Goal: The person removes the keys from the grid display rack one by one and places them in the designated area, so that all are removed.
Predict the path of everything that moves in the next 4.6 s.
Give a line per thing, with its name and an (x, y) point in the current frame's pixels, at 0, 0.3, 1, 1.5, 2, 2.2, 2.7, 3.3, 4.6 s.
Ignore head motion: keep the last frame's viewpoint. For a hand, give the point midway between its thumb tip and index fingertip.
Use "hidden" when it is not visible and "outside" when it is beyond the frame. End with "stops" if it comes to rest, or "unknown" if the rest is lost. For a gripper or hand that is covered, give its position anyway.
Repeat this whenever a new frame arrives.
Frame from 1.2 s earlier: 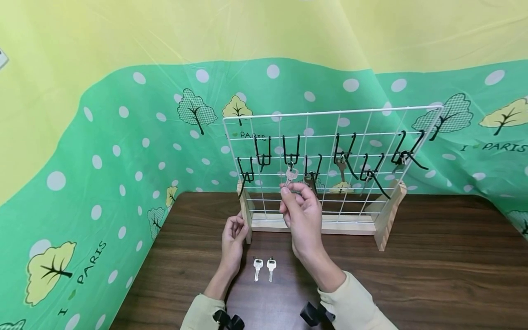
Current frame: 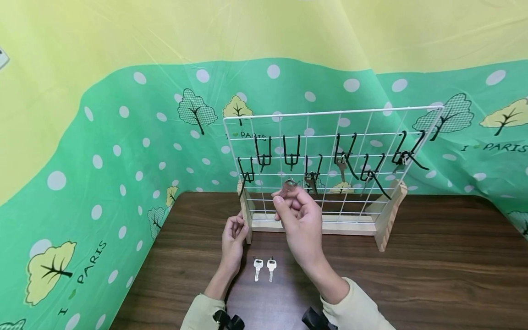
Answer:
silver key: (289, 188) (288, 195) (287, 213) (289, 220) (291, 227) (292, 230) (292, 239) (291, 245) (288, 263)
right hand: (283, 198) (283, 206) (289, 225) (294, 230) (297, 232) (298, 231) (298, 235) (298, 241) (295, 256)

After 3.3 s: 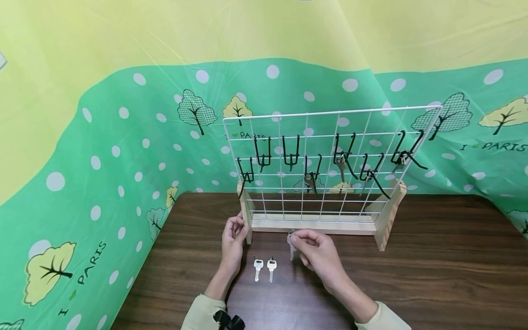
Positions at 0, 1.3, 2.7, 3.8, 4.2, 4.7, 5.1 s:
silver key: (291, 245) (288, 263) (289, 271) stops
right hand: (298, 240) (295, 256) (297, 263) (295, 269) (294, 267) stops

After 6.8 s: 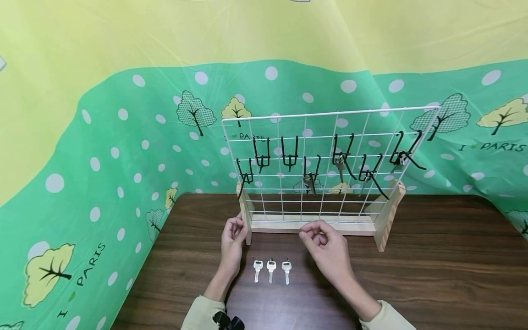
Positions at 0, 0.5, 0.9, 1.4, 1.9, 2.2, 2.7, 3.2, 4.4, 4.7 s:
silver key: (309, 182) (309, 182) (309, 182) (309, 182) (309, 182) (309, 182) (310, 186) (308, 192) (311, 198) (311, 200)
right hand: (309, 235) (316, 216) (323, 199) (323, 187) (320, 183) (319, 183) (320, 185) (321, 185) (321, 192) (322, 195)

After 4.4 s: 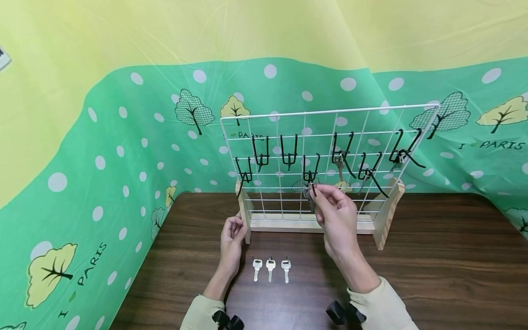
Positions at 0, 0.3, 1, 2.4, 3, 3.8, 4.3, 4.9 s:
silver key: (310, 197) (311, 199) (310, 206) (313, 219) (312, 229) (311, 247) (307, 255) (304, 262)
right hand: (320, 190) (321, 194) (319, 198) (321, 211) (320, 223) (320, 237) (317, 247) (315, 255)

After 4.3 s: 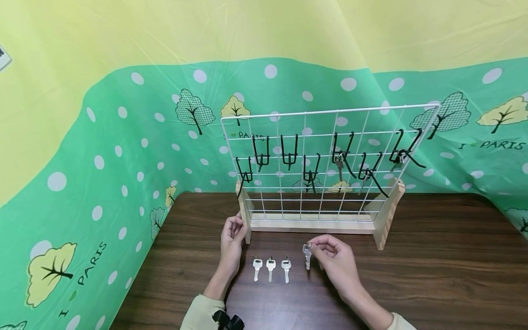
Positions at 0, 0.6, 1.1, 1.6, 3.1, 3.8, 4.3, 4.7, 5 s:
silver key: (307, 255) (304, 262) (300, 268) stops
right hand: (317, 247) (315, 255) (312, 263) (314, 261) (311, 259) (311, 258) (312, 250) (317, 240) (324, 229)

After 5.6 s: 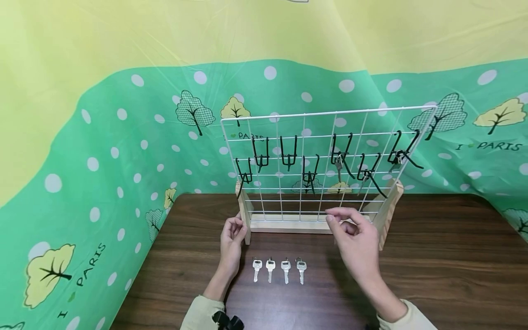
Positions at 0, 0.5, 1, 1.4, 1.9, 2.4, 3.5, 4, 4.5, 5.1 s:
silver key: (338, 167) (338, 167) (338, 167) (338, 167) (338, 167) (338, 167) (338, 163) (335, 167) (334, 175) (337, 182)
right hand: (337, 216) (348, 198) (347, 181) (346, 176) (347, 172) (347, 167) (347, 163) (348, 167) (350, 173) (353, 179)

